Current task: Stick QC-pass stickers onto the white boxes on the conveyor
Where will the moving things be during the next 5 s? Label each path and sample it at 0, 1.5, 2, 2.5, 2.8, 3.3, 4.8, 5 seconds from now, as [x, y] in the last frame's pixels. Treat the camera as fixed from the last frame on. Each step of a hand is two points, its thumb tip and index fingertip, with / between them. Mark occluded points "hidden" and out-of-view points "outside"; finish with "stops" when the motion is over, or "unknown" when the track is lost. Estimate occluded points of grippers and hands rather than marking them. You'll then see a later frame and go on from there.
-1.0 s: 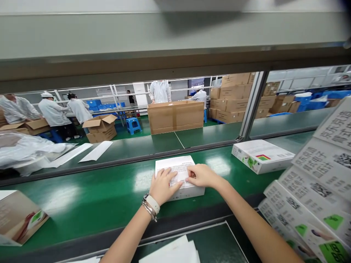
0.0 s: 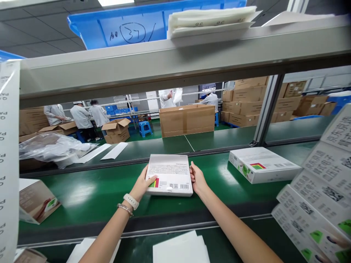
white product box: [169, 175] [122, 188] stops
white product box: [262, 164] [262, 164] [262, 164] [262, 164] [262, 164] [201, 169] [175, 169] [170, 175]
clear round QC sticker: hidden outside [220, 197] [220, 181] [213, 177] [202, 175] hidden hidden
left hand: [157, 174]/[153, 162] outside/[190, 255] outside/[191, 252] [180, 225]/[187, 208] [189, 199]/[196, 186] [191, 188]/[197, 177] [161, 172]/[155, 159] [156, 177]/[144, 158]
right hand: [191, 160]/[192, 170] outside [223, 193]/[231, 195] [226, 178]/[232, 179] [216, 173]/[222, 173] [206, 174]/[210, 172] unknown

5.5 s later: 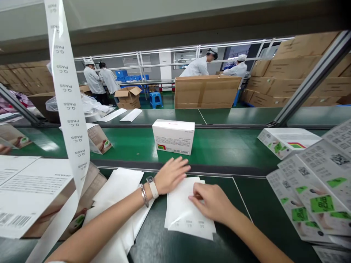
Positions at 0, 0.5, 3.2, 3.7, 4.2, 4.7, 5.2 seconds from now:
white product box: [288, 141] [288, 141] [288, 141] [288, 141] [288, 141] [288, 141] [192, 141]
clear round QC sticker: hidden hidden [198, 173] [211, 158] [222, 145] [203, 143] hidden
left hand: [182, 172]/[189, 163] [191, 199]/[198, 188] unknown
right hand: [192, 194]/[196, 195] [179, 225]/[183, 220] [200, 173]/[205, 172] [202, 173]/[205, 169] [225, 142]/[232, 143] [207, 143]/[212, 141] [210, 132]/[214, 135]

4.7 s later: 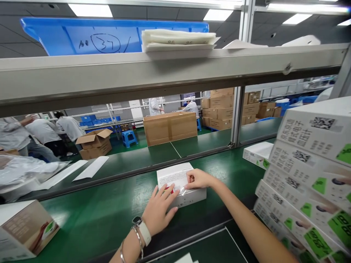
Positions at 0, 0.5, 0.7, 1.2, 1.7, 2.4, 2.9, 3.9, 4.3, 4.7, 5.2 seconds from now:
white product box: [181, 184] [171, 188] [166, 191] [156, 192] [150, 199] [61, 233] stops
white product box: [258, 154] [258, 154] [258, 154] [258, 154] [258, 154] [258, 154] [258, 154] [258, 154] [258, 154] [258, 154] [197, 185]
clear round QC sticker: hidden hidden hidden hidden hidden hidden outside [189, 196] [198, 190] [207, 184] [203, 189]
left hand: [174, 207]/[180, 191] [167, 208]/[177, 193] [161, 209]/[174, 200] [143, 186]/[143, 179] [133, 199]/[126, 181] outside outside [170, 234]/[183, 222] [165, 188]/[155, 178] [176, 193]/[171, 181] [198, 189]/[196, 178]
right hand: [187, 189]/[191, 185] [186, 173]/[191, 175] [183, 177]/[188, 179] [176, 171]/[177, 179] [185, 168]/[186, 177] outside outside [192, 195]/[202, 199] [212, 177]/[218, 183] [209, 180]/[217, 182] [205, 187]/[212, 184]

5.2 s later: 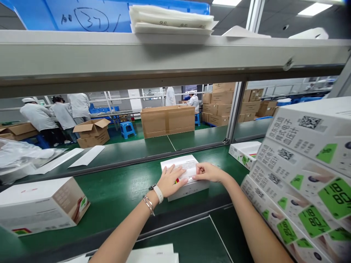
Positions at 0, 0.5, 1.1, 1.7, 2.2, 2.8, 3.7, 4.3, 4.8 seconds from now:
white product box: [185, 176] [175, 178] [164, 181] [150, 184] [148, 178] [14, 213] stops
white sticker backing sheet: [152, 256] [152, 256] [152, 256] [152, 256] [152, 256] [152, 256] [152, 256] outside outside
clear round QC sticker: [191, 180] [178, 184] hidden hidden hidden hidden hidden hidden hidden
clear round QC sticker: hidden hidden hidden hidden hidden outside [182, 229] [183, 230] [191, 201]
left hand: [186, 180]/[186, 170] [178, 181]/[180, 173] [171, 185]/[169, 172] [133, 179]/[137, 179] [123, 183]/[118, 166] unknown
right hand: [193, 178]/[200, 176] [182, 183]/[187, 179] [175, 168]/[182, 168] [169, 161]/[171, 170] [175, 154]/[175, 163] outside [183, 236]/[194, 241] [185, 230]/[195, 239] [192, 199]/[201, 206]

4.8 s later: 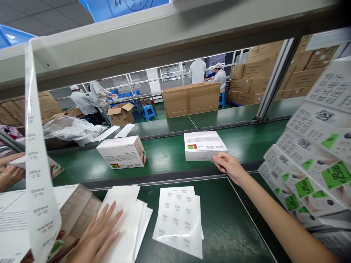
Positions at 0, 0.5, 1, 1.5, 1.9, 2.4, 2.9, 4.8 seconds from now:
white product box: [205, 145] [205, 145] [182, 145] [180, 147] [174, 147] [159, 155] [148, 152] [132, 147]
clear round QC sticker: [211, 159] [198, 147] [188, 150] [185, 159] [177, 161] hidden hidden hidden
left hand: [114, 236]/[123, 214] [138, 204]/[139, 186] [179, 141]/[174, 137] [180, 152]/[179, 145] [176, 159]/[176, 149] [172, 167]/[171, 155] [155, 173]/[151, 159] [128, 150]/[119, 142]
right hand: [213, 157]/[220, 164] [202, 146]/[210, 147] [191, 148]/[199, 148] [188, 157]/[195, 154] [179, 159]/[185, 155] [179, 154]/[185, 156] [185, 165]/[192, 166] [161, 123]/[162, 129]

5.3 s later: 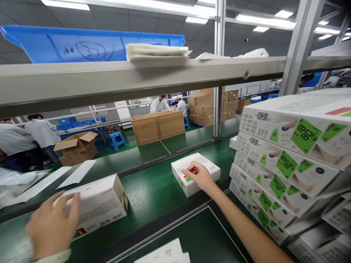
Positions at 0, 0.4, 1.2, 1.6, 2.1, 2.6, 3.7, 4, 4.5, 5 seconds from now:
white product box: [196, 173] [186, 177] [176, 181] [170, 183] [160, 187] [111, 205] stops
clear round QC sticker: [180, 173] [194, 180] [182, 189] hidden hidden hidden hidden hidden hidden hidden
right hand: [183, 171]/[190, 174] [194, 179]/[200, 177] [184, 186]/[187, 180] [179, 168]/[185, 168] [172, 162]/[173, 169] [179, 171]/[183, 176] [191, 186]/[198, 190] [183, 196]/[190, 199] [182, 199]/[189, 201] [183, 203]/[188, 204]

